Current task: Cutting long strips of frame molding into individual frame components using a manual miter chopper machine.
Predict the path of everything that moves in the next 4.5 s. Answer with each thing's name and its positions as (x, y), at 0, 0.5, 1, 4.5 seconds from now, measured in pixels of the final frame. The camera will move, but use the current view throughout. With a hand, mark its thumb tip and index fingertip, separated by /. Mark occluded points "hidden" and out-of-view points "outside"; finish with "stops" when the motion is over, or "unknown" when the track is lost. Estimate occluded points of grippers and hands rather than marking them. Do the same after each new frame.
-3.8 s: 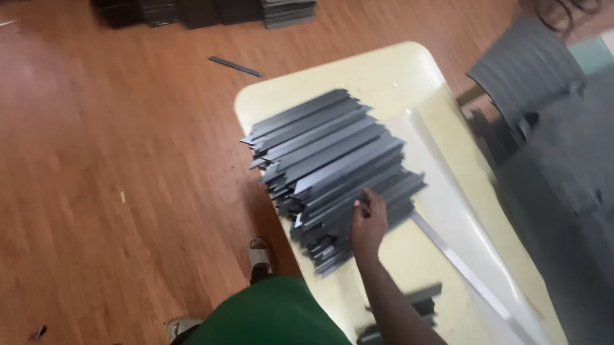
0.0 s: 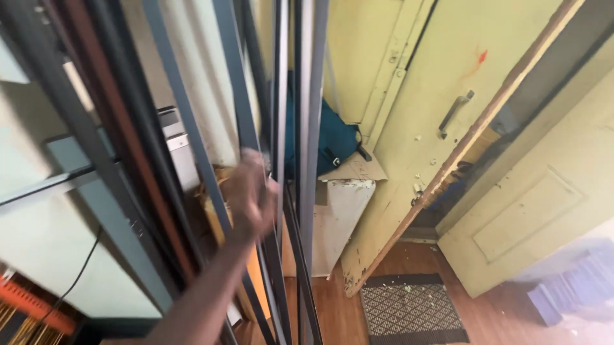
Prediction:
long dark grey molding strip: (309, 153) (440, 164) outside hidden
left hand: (273, 183)/(264, 161) (469, 163)/(436, 153) outside unknown

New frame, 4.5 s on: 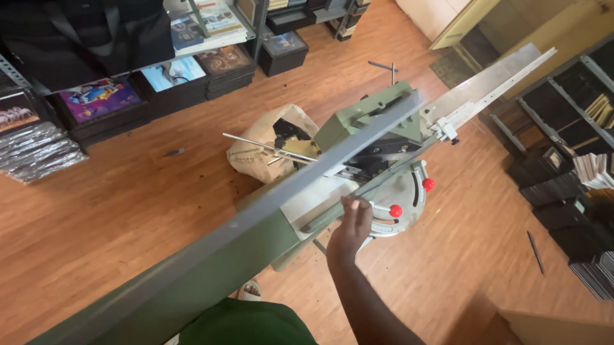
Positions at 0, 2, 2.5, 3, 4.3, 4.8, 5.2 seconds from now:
long dark grey molding strip: hidden (217, 284) (198, 290) (183, 307) (240, 247) (267, 240) (275, 236)
right hand: (345, 201)/(343, 198) (271, 244)/(287, 220) (286, 233)/(301, 211) (286, 234)/(305, 212) (349, 257)/(347, 247) unknown

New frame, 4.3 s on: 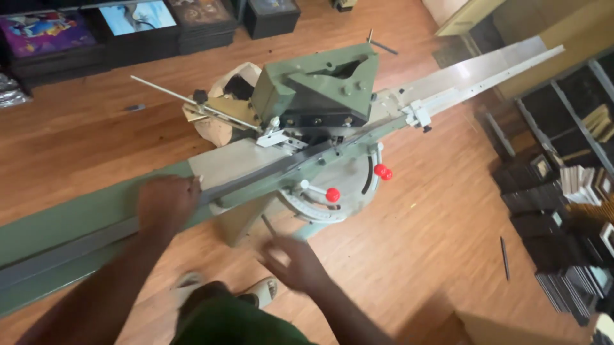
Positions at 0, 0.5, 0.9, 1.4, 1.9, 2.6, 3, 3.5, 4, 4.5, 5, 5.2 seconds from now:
long dark grey molding strip: (125, 230) (159, 227) (173, 223) (191, 231) (210, 229) (209, 235) (211, 234) (204, 239) (204, 238) (203, 236) stops
adjustment lever with red ball knob: (387, 174) (387, 174) (387, 174) (387, 174) (403, 198) (391, 216) (393, 205) (377, 235) (392, 189) (390, 191) (388, 196) (388, 185)
green triangular chopper blade head: (341, 93) (341, 93) (341, 93) (341, 93) (341, 93) (356, 112) (343, 126) (333, 122) (346, 126) (329, 129) (346, 121) (341, 131)
left hand: (201, 183)/(185, 195) (209, 186)/(191, 200) (206, 187)/(192, 203) (211, 203)/(197, 217) (225, 203)/(210, 216) (220, 210)/(207, 227) (220, 209)/(207, 225) (219, 212)/(204, 229) (216, 209)/(202, 228) (213, 206)/(200, 222) (211, 208)/(198, 229) (210, 204)/(196, 218)

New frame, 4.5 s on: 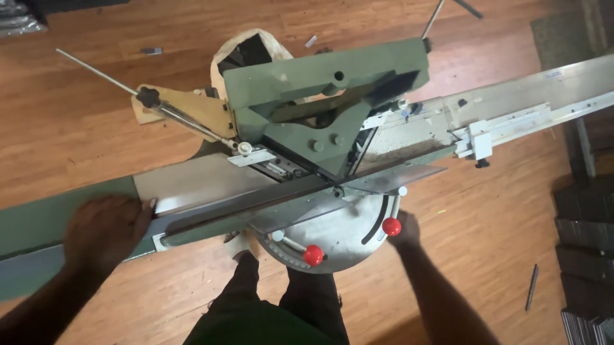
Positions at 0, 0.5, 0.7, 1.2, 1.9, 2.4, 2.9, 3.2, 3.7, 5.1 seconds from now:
long dark grey molding strip: (129, 236) (126, 235) (127, 233) (123, 227) (162, 231) (242, 221) (222, 223) (245, 223) hidden (216, 212)
adjustment lever with red ball knob: (404, 228) (399, 234) (407, 217) (404, 211) (417, 217) (424, 231) (427, 233) (426, 229) (420, 231) (405, 246)
green triangular chopper blade head: (322, 143) (346, 139) (346, 146) (321, 145) (344, 143) (344, 152) stops
left hand: (151, 204)/(137, 217) (149, 206)/(133, 224) (145, 202)/(131, 213) (143, 198)/(129, 215) (183, 219)/(164, 217) (282, 212)/(263, 208) (211, 220)/(207, 218) (275, 207)/(277, 203) unknown
right hand: (384, 220)/(387, 217) (378, 228)/(380, 223) (389, 214)/(391, 214) (389, 205)/(390, 208) (390, 214)/(394, 211) (395, 224)/(396, 218) (399, 223)/(394, 214) (398, 221)/(395, 212) (392, 222)/(391, 217) (379, 233)/(382, 233)

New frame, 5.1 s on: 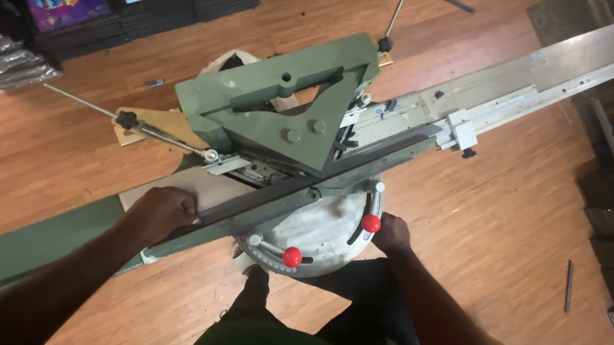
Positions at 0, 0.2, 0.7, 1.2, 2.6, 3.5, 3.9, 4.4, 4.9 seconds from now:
long dark grey molding strip: (197, 220) (197, 219) (201, 211) (198, 216) (187, 214) (187, 198) (188, 198) (192, 191) (191, 189)
short mitered grey molding piece: hidden hidden hidden hidden hidden (402, 138) (461, 123) (433, 121) (458, 128)
adjustment lever with red ball knob: (390, 232) (390, 233) (375, 255) (401, 215) (395, 215) (390, 257) stops
green triangular chopper blade head: (299, 134) (297, 138) (291, 130) (302, 138) (297, 141) (332, 93) stops
left hand: (200, 223)/(190, 217) (201, 221)/(190, 215) (204, 215)/(191, 210) (203, 216)/(189, 212) (204, 212)/(189, 206) (201, 198)/(193, 195) (215, 191)/(203, 188) (224, 186)/(211, 182) (228, 184)/(214, 178)
right hand: (369, 224)/(374, 224) (367, 224)/(372, 225) (358, 238)/(362, 235) (376, 209)/(381, 206) (376, 209)/(381, 208) (420, 136)/(414, 120) (477, 129)/(475, 124) (443, 124)/(435, 112) (463, 130)/(457, 118)

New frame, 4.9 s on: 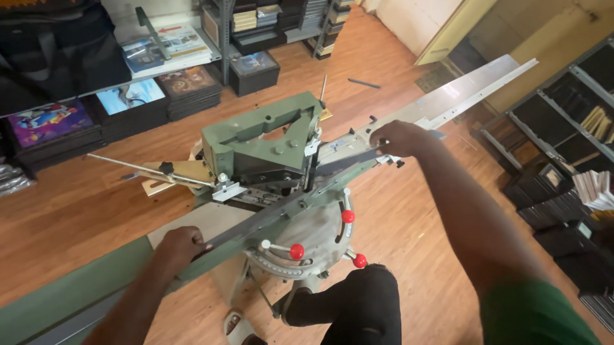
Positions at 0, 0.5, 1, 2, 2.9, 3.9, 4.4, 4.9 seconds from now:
long dark grey molding strip: (178, 263) (182, 259) (181, 258) (182, 258) (186, 261) (199, 253) (206, 258) (209, 256)
short mitered grey molding piece: (379, 152) (368, 141) (368, 141) (399, 126) (407, 145) (316, 239) stops
left hand: (212, 248)/(197, 247) (213, 244)/(200, 243) (213, 244)/(199, 243) (215, 244)/(202, 243) (216, 245)/(205, 245) (224, 237)/(222, 234) (211, 250)/(209, 249) (222, 249)/(214, 248)
right hand: (382, 153)/(375, 146) (367, 139)/(362, 135) (377, 137)/(370, 133) (397, 123)/(396, 122) (405, 157)/(398, 157) (327, 252)/(324, 255) (331, 254)/(328, 256) (342, 253)/(342, 252)

